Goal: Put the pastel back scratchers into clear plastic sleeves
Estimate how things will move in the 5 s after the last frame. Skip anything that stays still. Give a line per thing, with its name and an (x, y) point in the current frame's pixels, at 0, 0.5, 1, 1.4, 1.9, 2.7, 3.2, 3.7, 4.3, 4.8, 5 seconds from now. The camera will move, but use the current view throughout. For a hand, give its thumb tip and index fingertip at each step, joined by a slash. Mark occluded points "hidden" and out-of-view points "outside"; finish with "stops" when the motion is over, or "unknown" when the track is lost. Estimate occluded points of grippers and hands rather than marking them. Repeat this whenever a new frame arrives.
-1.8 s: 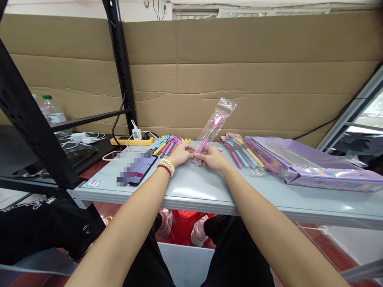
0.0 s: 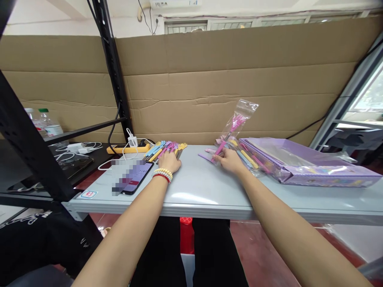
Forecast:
pink back scratcher in clear sleeve: (232, 131) (231, 131) (233, 131) (230, 132) (208, 145) (209, 145) (210, 146) (209, 149) (210, 148) (194, 140) (194, 143)
left hand: (178, 161)/(175, 158) (177, 162)/(174, 157) (176, 161)/(174, 157) (183, 159)/(179, 154) (209, 170)/(206, 162) (207, 174)/(204, 162) (207, 175)/(205, 162) (205, 177)/(204, 166) (209, 175)/(203, 166) (199, 165)/(197, 162) (199, 165)/(195, 163)
right hand: (213, 156)/(216, 157) (213, 156)/(216, 157) (213, 155)/(216, 157) (210, 157)/(213, 159) (203, 170)/(205, 168) (201, 169)/(204, 170) (201, 169)/(204, 170) (201, 170)/(203, 172) (201, 169)/(205, 172) (222, 153)/(220, 153) (221, 150)/(219, 148)

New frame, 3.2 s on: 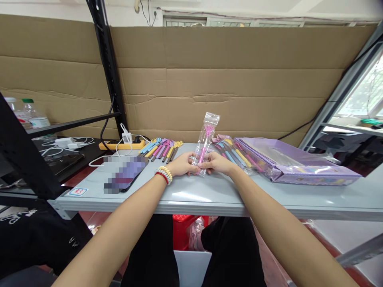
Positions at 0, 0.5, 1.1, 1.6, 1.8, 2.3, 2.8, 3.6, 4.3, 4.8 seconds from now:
pink back scratcher in clear sleeve: (206, 143) (205, 147) (206, 145) (191, 138) (190, 140) (191, 141) (191, 142) (192, 144) (195, 146) (196, 146)
left hand: (202, 172)/(200, 160) (200, 175)/(200, 164) (204, 173)/(198, 164) (195, 163)/(192, 159) (194, 163)/(190, 161) (194, 165)/(192, 163) (196, 165)/(191, 163) (195, 165)/(191, 163) (195, 167)/(193, 165) (194, 169)/(191, 167)
right hand: (197, 167)/(199, 168) (196, 168)/(199, 170) (196, 166)/(200, 170) (217, 152)/(215, 151) (217, 149)/(215, 146) (207, 152)/(210, 154) (211, 150)/(211, 151) (210, 145)/(217, 146) (210, 141)/(215, 141) (210, 135)/(212, 135)

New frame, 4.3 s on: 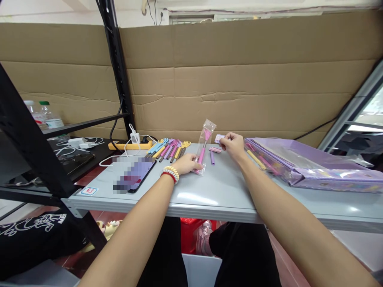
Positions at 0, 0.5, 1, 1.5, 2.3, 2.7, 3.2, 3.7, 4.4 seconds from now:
pink back scratcher in clear sleeve: (204, 147) (206, 147) (212, 149) (214, 152) (207, 148) stops
small lilac header card: (220, 139) (223, 136) (228, 136) (236, 133) (239, 138) (236, 137) (229, 139) (225, 141) (226, 142)
left hand: (204, 168)/(202, 166) (204, 170)/(201, 168) (201, 172)/(206, 168) (197, 170)/(204, 168) (190, 158)/(188, 153) stops
right hand: (220, 141)/(225, 142) (221, 135)/(222, 135) (228, 138)/(229, 138) (234, 132)/(238, 136) (233, 138)/(240, 136) (232, 139)/(241, 136) (230, 140)/(230, 136) (226, 144)/(228, 140) (225, 140)/(231, 140)

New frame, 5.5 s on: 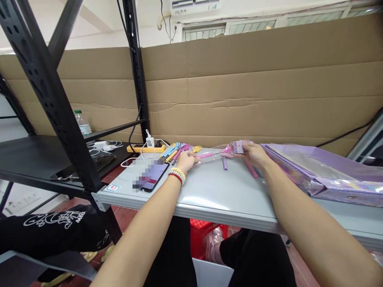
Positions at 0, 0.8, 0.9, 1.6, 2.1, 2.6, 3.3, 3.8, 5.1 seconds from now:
pink back scratcher in clear sleeve: (216, 154) (217, 156) (217, 156) (221, 157) (223, 158) (220, 155) (200, 144) (199, 148) (243, 159)
small lilac header card: (238, 147) (237, 149) (236, 148) (242, 146) (242, 144) (236, 138) (194, 120) (192, 128) hidden
left hand: (200, 160)/(196, 156) (205, 164)/(202, 160) (204, 162)/(203, 160) (209, 165)/(206, 163) (209, 171)/(208, 172) (210, 169)/(208, 169) (211, 165)/(206, 162) (212, 165)/(209, 164) (206, 168)/(208, 167)
right hand: (238, 144)/(237, 144) (238, 147)/(237, 150) (235, 144)/(235, 148) (239, 146)/(238, 145) (240, 145)/(239, 143) (236, 140)/(243, 136) (208, 169)/(211, 165) (208, 170)/(211, 166) (244, 164)/(248, 168)

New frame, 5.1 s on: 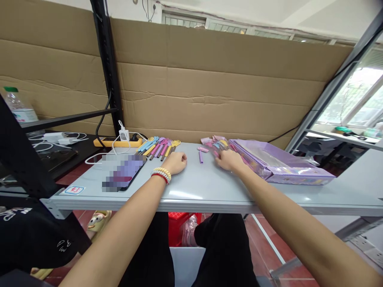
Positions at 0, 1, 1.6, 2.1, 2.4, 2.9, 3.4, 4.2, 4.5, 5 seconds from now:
purple handle grip: (200, 157) (200, 157) (200, 157) (199, 160) (194, 162) (184, 162) stops
small pink header card: (203, 149) (200, 149) (199, 148) (190, 151) (181, 152) stops
left hand: (184, 162)/(186, 162) (188, 171)/(189, 168) (189, 168)/(187, 169) (189, 167)/(187, 167) (186, 166)/(185, 167) (168, 149)/(167, 150) (171, 157)/(170, 155) (172, 155)/(169, 153) (172, 157)/(168, 153) (172, 152)/(168, 152)
right hand: (218, 158)/(220, 161) (199, 148)/(201, 147) (202, 152)/(203, 151) (190, 153)/(194, 153) (180, 154)/(182, 153) (184, 153)/(191, 156) (189, 167)/(190, 166) stops

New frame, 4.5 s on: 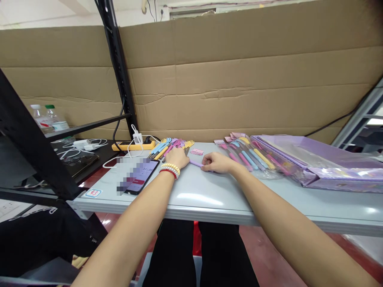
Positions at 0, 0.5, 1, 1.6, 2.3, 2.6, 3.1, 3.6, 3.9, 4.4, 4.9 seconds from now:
left hand: (185, 158)/(181, 154) (185, 153)/(181, 153) (181, 155)/(181, 155) (188, 156)/(184, 154) (186, 157)/(185, 160) (186, 158)/(185, 159) (186, 157)/(186, 158) (187, 158)/(188, 158) (187, 159)/(188, 158) (186, 159)/(189, 156) (185, 154)/(181, 151)

